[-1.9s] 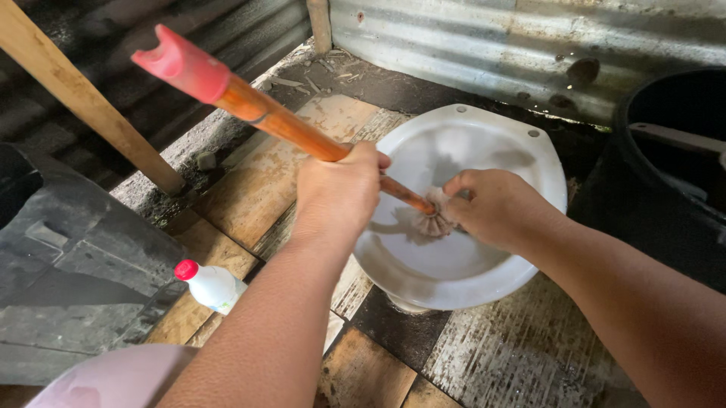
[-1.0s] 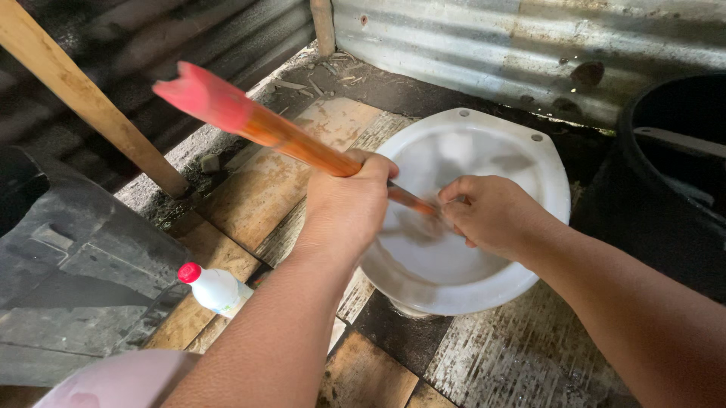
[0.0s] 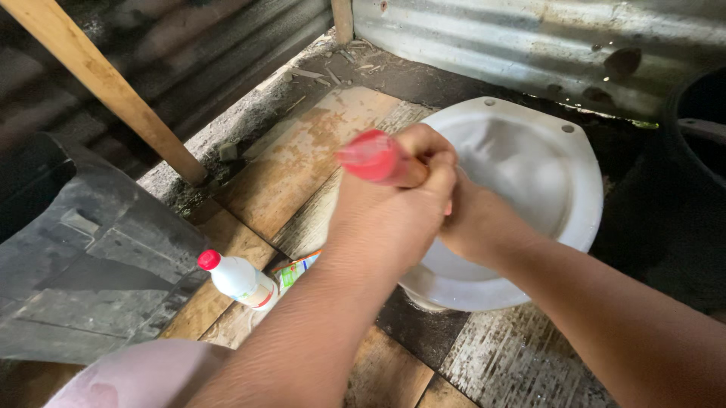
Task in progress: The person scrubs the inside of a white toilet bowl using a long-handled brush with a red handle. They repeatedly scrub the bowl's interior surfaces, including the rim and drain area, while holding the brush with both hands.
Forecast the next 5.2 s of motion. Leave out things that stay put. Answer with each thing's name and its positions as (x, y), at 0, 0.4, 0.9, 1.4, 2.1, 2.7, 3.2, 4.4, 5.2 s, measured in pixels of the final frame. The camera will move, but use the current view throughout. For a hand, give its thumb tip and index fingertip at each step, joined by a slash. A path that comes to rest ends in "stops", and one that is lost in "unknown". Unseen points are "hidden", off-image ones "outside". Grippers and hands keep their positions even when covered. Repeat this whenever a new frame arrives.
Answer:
toilet brush with orange, red-capped handle: (413, 173) (392, 134) (400, 150) (407, 155) (437, 159) (437, 214) (434, 228) (447, 217) (458, 206)
left hand: (452, 159)/(453, 166) (431, 120)/(426, 130) (448, 133)/(442, 133) (449, 142)/(449, 148) (475, 163)/(463, 137) (390, 202)/(404, 155) (394, 186)/(410, 153) (408, 197)/(420, 164) (434, 187)/(429, 164)
right hand: (424, 207)/(424, 178) (441, 217)/(455, 177) (445, 216)/(458, 182) (444, 213)/(461, 179) (436, 209)/(447, 198) (436, 195)/(424, 203) (426, 233)/(417, 222) (450, 216)/(438, 226) (443, 200)/(432, 202)

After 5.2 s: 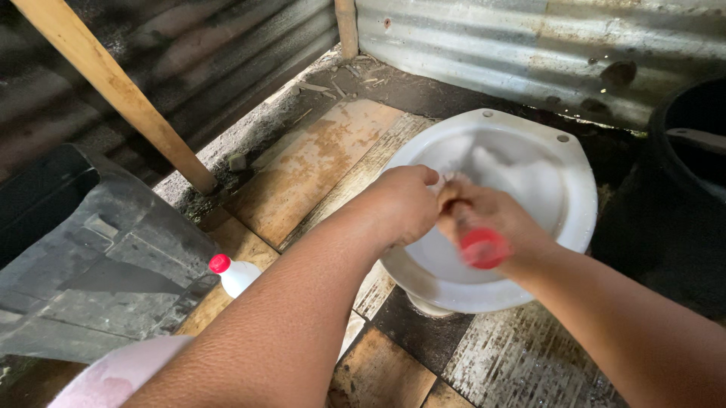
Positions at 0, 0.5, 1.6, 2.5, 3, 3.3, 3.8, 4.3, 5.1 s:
toilet brush with orange, red-capped handle: (464, 216) (454, 223) (485, 204) (490, 203) (482, 213) (477, 199) (491, 196) (473, 201) (503, 173)
left hand: (440, 198)/(436, 176) (439, 204)/(437, 179) (425, 212)/(442, 173) (426, 209)/(445, 173) (420, 213)/(441, 177) (418, 212)/(441, 170) (418, 220)/(440, 178) (418, 217)/(438, 180) (450, 211)/(471, 204)
right hand: (449, 211)/(438, 213) (457, 226)/(443, 226) (460, 202)/(450, 203) (464, 199)/(458, 203) (465, 206)/(455, 208) (451, 206)/(452, 209) (456, 199)/(458, 197) (448, 211)/(453, 212) (457, 192)/(453, 204)

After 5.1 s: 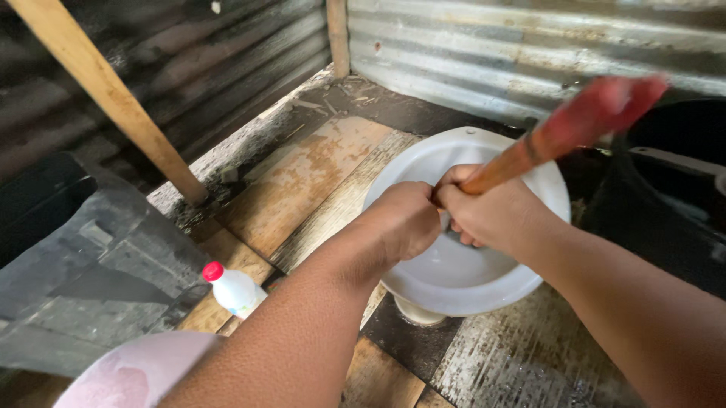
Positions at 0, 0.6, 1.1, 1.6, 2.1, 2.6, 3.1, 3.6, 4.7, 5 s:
toilet brush with orange, red-capped handle: (482, 180) (476, 206) (461, 205) (459, 204) (470, 191) (476, 182) (473, 176) (455, 203) (413, 164) (415, 160)
left hand: (434, 215)/(453, 209) (492, 210)/(504, 193) (428, 212)/(436, 196) (419, 217)/(432, 204) (425, 213)/(433, 194) (427, 211)/(439, 197) (440, 210)/(436, 193) (419, 212)/(429, 185) (442, 183)/(450, 184) (446, 178)/(456, 181)
right hand: (441, 198)/(437, 209) (466, 230)/(471, 216) (431, 214)/(430, 212) (460, 214)/(456, 207) (448, 206)/(448, 207) (449, 204)/(445, 204) (450, 207)/(450, 205) (441, 216)/(436, 217) (420, 217)/(413, 194) (437, 220)/(436, 184)

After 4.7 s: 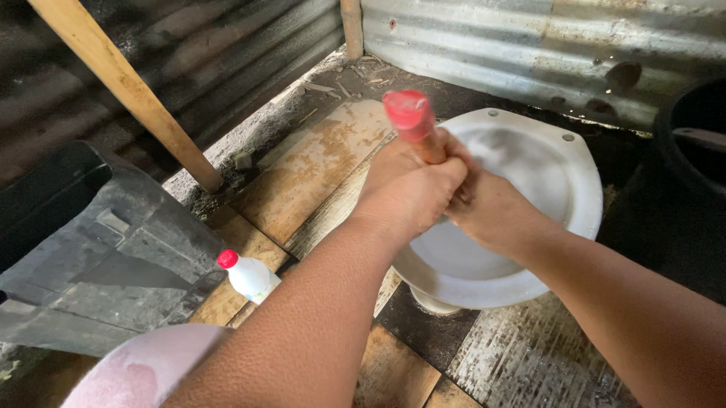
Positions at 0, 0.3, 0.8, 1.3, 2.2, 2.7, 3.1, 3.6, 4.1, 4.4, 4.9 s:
toilet brush with orange, red-capped handle: (430, 150) (433, 145) (403, 108) (395, 119) (391, 119) (395, 126) (404, 126) (406, 134) (427, 179) (425, 142) (401, 113)
left hand: (462, 170)/(471, 171) (467, 165)/(477, 167) (438, 117)/(433, 139) (452, 107)/(433, 145) (437, 132)/(438, 149) (438, 139)/(442, 148) (437, 144)/(442, 149) (448, 148)/(449, 147) (475, 190)/(475, 187) (462, 164)/(459, 162) (431, 126)/(427, 133)
right hand: (437, 205)/(429, 181) (454, 209)/(454, 171) (480, 196)/(477, 180) (466, 201)/(465, 195) (490, 179)/(489, 177) (484, 168)/(490, 178) (481, 181)/(485, 186) (480, 185)/(482, 190) (482, 184)/(482, 190) (481, 183)/(482, 189) (443, 195)/(445, 175)

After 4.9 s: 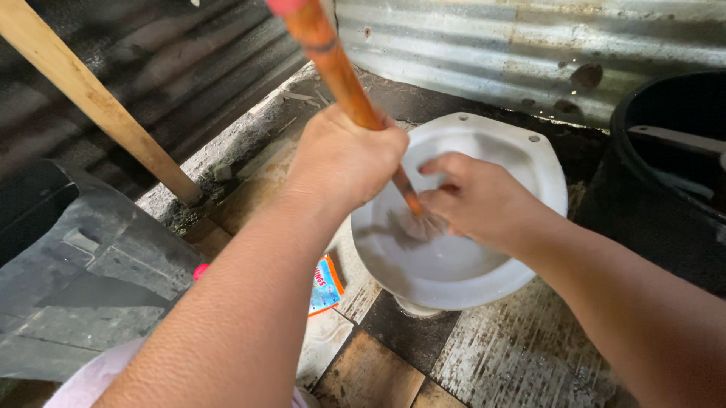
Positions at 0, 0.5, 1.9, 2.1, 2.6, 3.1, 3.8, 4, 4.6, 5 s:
toilet brush with orange, red-capped handle: (369, 121) (423, 172) (460, 226) (459, 217) (470, 211) (465, 208) (458, 195) (453, 222) (440, 252) (447, 258)
left hand: (398, 132)/(396, 139) (470, 199)/(447, 154) (412, 199)/(411, 174) (401, 207)/(413, 162) (400, 210)/(412, 167) (403, 209)/(422, 162) (405, 208)/(420, 163) (409, 212)/(419, 161) (416, 217)/(419, 164) (428, 222)/(421, 197)
right hand: (417, 198)/(420, 179) (406, 203)/(404, 182) (436, 198)/(433, 207) (439, 203)/(432, 204) (447, 181)/(445, 187) (441, 201)/(442, 197) (424, 199)/(425, 199) (433, 225)/(426, 223) (411, 242)/(414, 239) (419, 245)/(424, 250)

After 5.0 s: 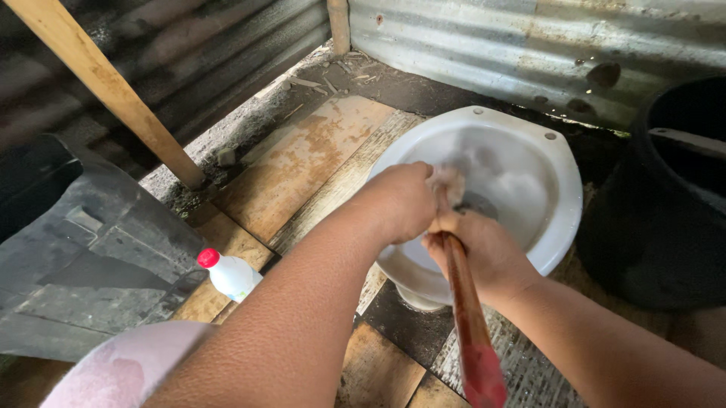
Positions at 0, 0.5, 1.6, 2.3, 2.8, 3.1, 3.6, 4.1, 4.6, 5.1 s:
toilet brush with orange, red-capped handle: (455, 254) (466, 263) (463, 287) (455, 273) (456, 270) (453, 280) (460, 275) (464, 267) (464, 239) (466, 232)
left hand: (439, 216)/(432, 191) (419, 152)/(442, 170) (417, 163)/(443, 184) (419, 167)/(443, 191) (426, 166)/(452, 188) (421, 166)/(445, 186) (419, 167)/(445, 188) (419, 163)/(447, 187) (412, 160)/(442, 180) (426, 158)/(456, 183)
right hand: (427, 239)/(431, 245) (435, 236)/(432, 253) (453, 279)/(455, 284) (431, 266)/(432, 270) (424, 258)/(421, 248) (445, 273)/(451, 276) (444, 265)/(447, 265) (427, 254)/(430, 263) (432, 228)/(432, 234) (439, 216)/(437, 219)

